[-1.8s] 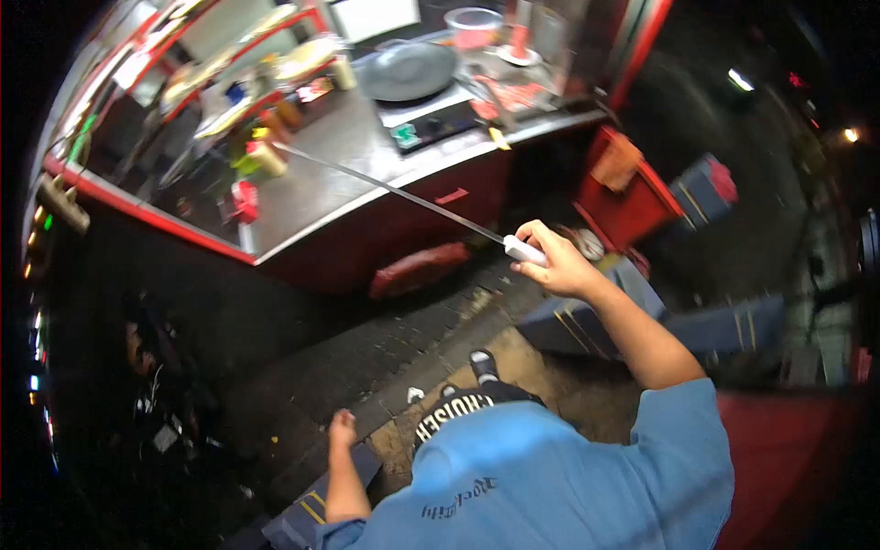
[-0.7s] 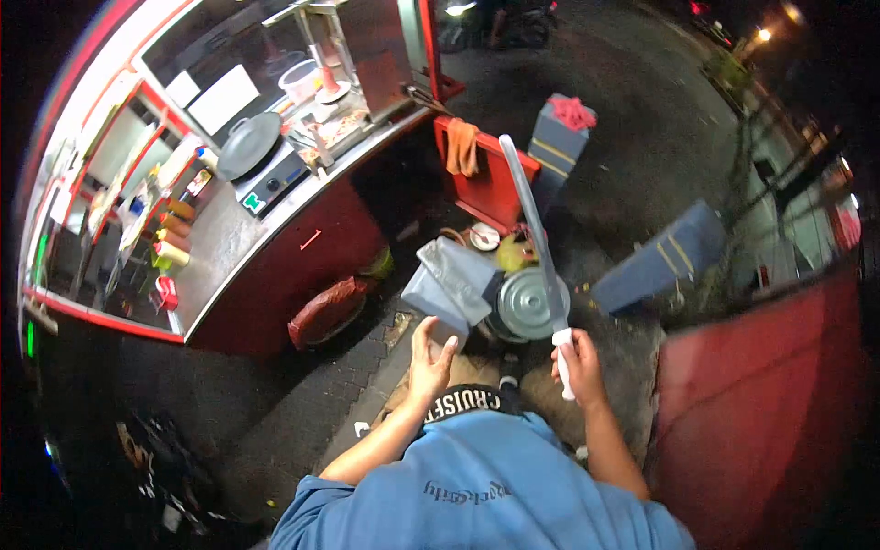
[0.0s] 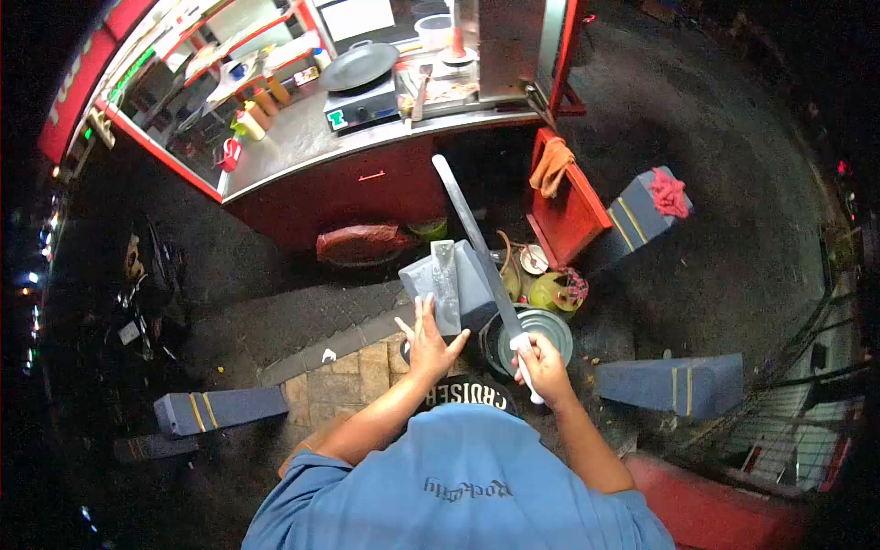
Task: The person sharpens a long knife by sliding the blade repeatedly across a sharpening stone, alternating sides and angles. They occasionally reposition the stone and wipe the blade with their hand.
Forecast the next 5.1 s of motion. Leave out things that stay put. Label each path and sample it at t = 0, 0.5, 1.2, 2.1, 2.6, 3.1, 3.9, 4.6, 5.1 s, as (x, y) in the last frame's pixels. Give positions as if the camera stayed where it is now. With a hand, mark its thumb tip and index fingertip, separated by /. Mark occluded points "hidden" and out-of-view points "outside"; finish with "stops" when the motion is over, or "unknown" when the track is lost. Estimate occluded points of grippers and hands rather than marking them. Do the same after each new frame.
long knife with white handle: (492, 275) (492, 342) (483, 325) (505, 349) (500, 344) (497, 342) (477, 306) (505, 347) (508, 348)
left hand: (465, 334)/(427, 294) (390, 301)/(368, 285) (422, 257)/(383, 233) (434, 290)/(402, 258) (430, 285)/(401, 252) (427, 282)/(405, 250) (417, 240)/(383, 211) (432, 285)/(403, 249) (437, 291)/(410, 255)
right hand: (520, 345)/(516, 340) (554, 394)/(550, 394) (541, 387)/(537, 382) (575, 402)/(571, 389) (570, 399)/(567, 387) (566, 395)/(563, 384) (536, 373)/(534, 362) (572, 397)/(567, 387) (580, 398)/(576, 390)

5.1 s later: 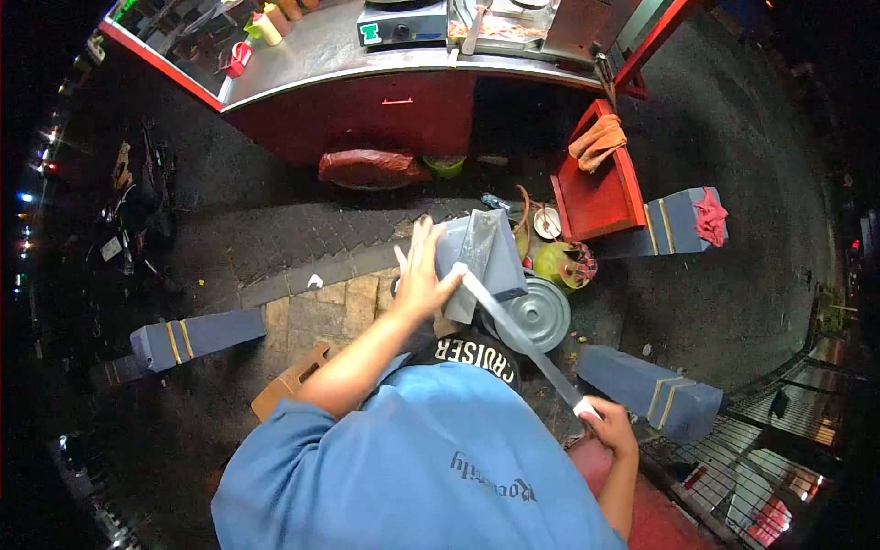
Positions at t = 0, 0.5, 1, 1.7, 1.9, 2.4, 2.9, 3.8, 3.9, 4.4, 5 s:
long knife with white handle: (527, 345) (526, 345) (522, 341) (502, 279) (530, 361) (530, 361) (530, 357) (522, 324) (529, 348) (530, 350) (515, 311)
left hand: (462, 265)/(439, 216) (462, 264)/(442, 214) (458, 257)/(440, 210) (453, 188)/(415, 143) (461, 278)/(438, 225) (464, 276)/(439, 220) (464, 273)/(437, 218) (460, 243)/(431, 192) (464, 268)/(438, 214) (462, 271)/(436, 218) (454, 230)/(427, 182)
right hand: (581, 407)/(578, 396) (579, 409)/(577, 395) (576, 403)/(573, 392) (546, 365)/(543, 354) (580, 415)/(576, 406) (576, 418)/(572, 405) (576, 414)/(573, 401) (571, 395)/(566, 386) (581, 407)/(576, 399) (581, 408)/(576, 399) (565, 382)/(561, 374)

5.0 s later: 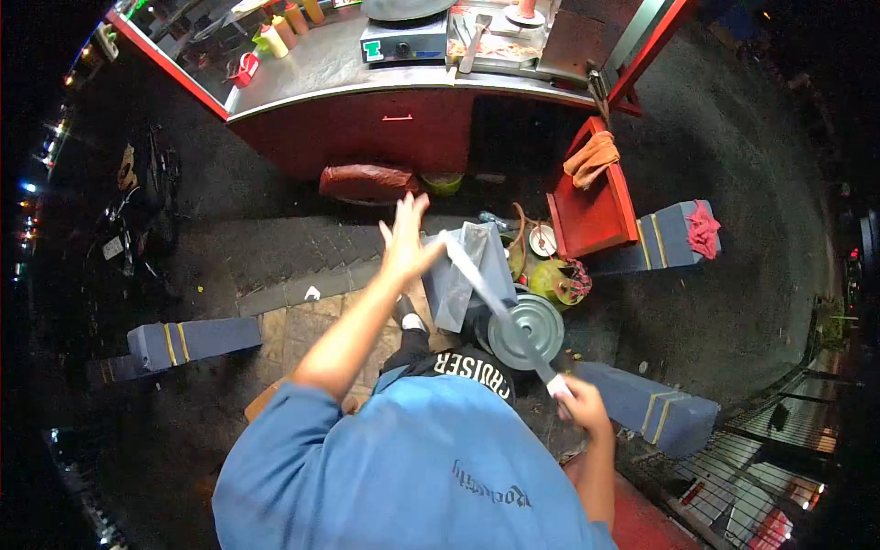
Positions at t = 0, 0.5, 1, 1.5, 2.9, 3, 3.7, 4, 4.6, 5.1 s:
long knife with white handle: (505, 320) (505, 324) (504, 327) (499, 324) (466, 234) (475, 279) (484, 334) (465, 230) (469, 238) (484, 286)
left hand: (447, 241)/(422, 195) (443, 246)/(421, 199) (442, 248)/(417, 200) (435, 245)/(417, 200) (410, 145)/(379, 114) (419, 199)/(396, 163) (427, 248)/(408, 206) (413, 151)/(381, 119) (420, 157)/(392, 123) (435, 204)/(414, 167)
right hand: (555, 392)/(552, 384) (556, 394)/(554, 379) (557, 395)/(555, 380) (552, 391)/(548, 379) (506, 306)/(508, 296) (522, 357)/(525, 345) (531, 399)/(535, 385) (509, 307)/(513, 297) (508, 322)/(511, 313) (525, 368)/(529, 355)

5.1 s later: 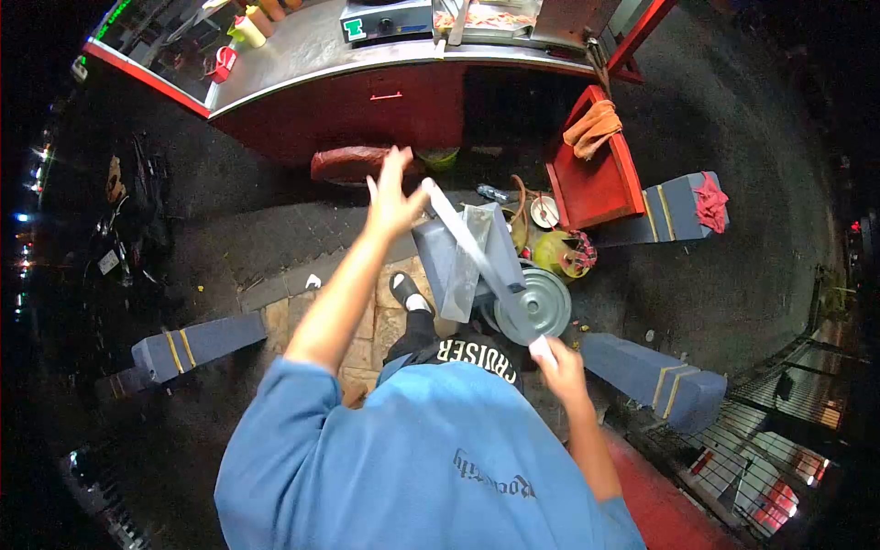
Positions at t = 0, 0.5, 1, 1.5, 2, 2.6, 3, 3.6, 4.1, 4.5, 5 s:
long knife with white handle: (490, 272) (500, 325) (505, 342) (503, 336) (494, 293) (498, 316) (473, 236) (477, 248) (471, 233) (492, 308) (496, 328)
left hand: (432, 187)/(406, 149) (441, 243)/(420, 199) (444, 262)/(426, 217) (442, 253)/(421, 205) (437, 210)/(413, 165) (436, 233)/(415, 187) (419, 150)/(383, 113) (420, 159)/(389, 119) (416, 149)/(385, 113) (428, 229)/(408, 184) (432, 245)/(413, 201)
right hand: (535, 354)/(540, 341) (550, 392)/(552, 380) (554, 402)/(555, 388) (555, 399)/(554, 386) (542, 374)/(544, 361) (546, 383)/(547, 371) (520, 329)/(523, 315) (525, 337)/(527, 324) (518, 322)/(522, 310) (547, 378)/(548, 363) (550, 387)/(550, 373)

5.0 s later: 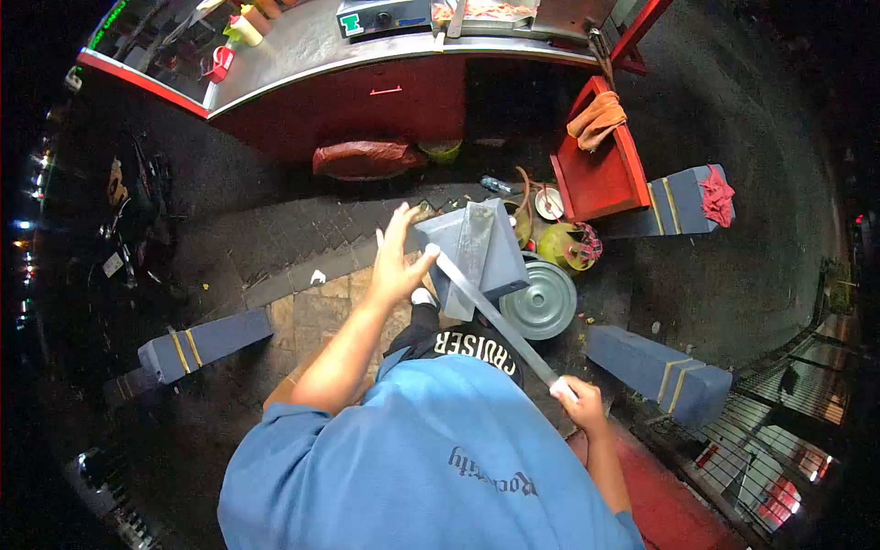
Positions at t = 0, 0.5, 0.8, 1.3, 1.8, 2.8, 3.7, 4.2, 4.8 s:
long knife with white handle: (499, 326) (490, 307) (467, 214) (473, 250) (478, 291) (495, 308) (488, 266) (490, 258) (518, 221)
left hand: (433, 243)/(414, 199) (427, 223)/(398, 177) (399, 137)/(367, 107) (405, 172)/(376, 138) (405, 212)/(380, 176) (419, 236)/(401, 194) (420, 183)/(391, 146) (426, 171)/(393, 135) (401, 102)/(364, 73)
right hand: (554, 384)/(555, 369) (542, 374)/(547, 361) (521, 294)/(525, 282) (531, 327)/(536, 313) (539, 353)/(545, 337) (554, 369)/(558, 357) (544, 342)/(548, 330) (540, 338)/(544, 327) (561, 318)/(568, 300)

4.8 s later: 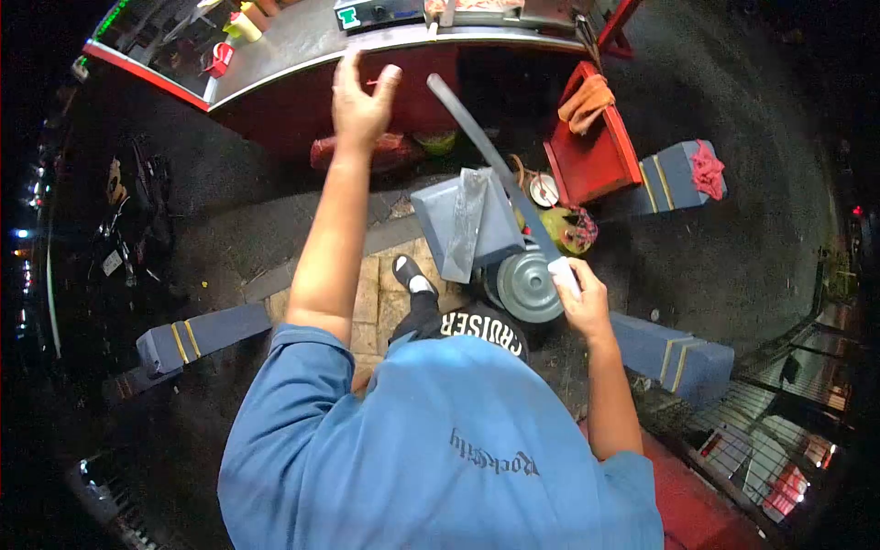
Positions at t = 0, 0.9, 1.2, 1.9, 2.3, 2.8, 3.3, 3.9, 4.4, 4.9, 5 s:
long knife with white handle: (510, 184) (518, 285) (514, 287) (487, 214) (486, 245) (480, 249) (473, 256) (463, 221) (461, 239) (465, 261) (456, 205)
left hand: (397, 72)/(364, 49) (455, 201)/(438, 171) (449, 197)/(422, 165) (420, 133)/(387, 111) (416, 163)/(392, 138) (408, 165)/(385, 141) (397, 176)/(379, 155) (381, 143)/(360, 124) (377, 160)/(355, 142) (379, 179)/(360, 160) (372, 137)/(352, 119)
right hand: (558, 278)/(564, 260) (566, 366)/(580, 350) (557, 355)/(572, 344) (535, 292)/(549, 286) (537, 318)/(550, 310) (533, 316)/(547, 306) (529, 322)/(544, 311) (516, 285)/(532, 276) (519, 301)/(534, 288) (525, 317)/(540, 302) (516, 265)/(532, 258)

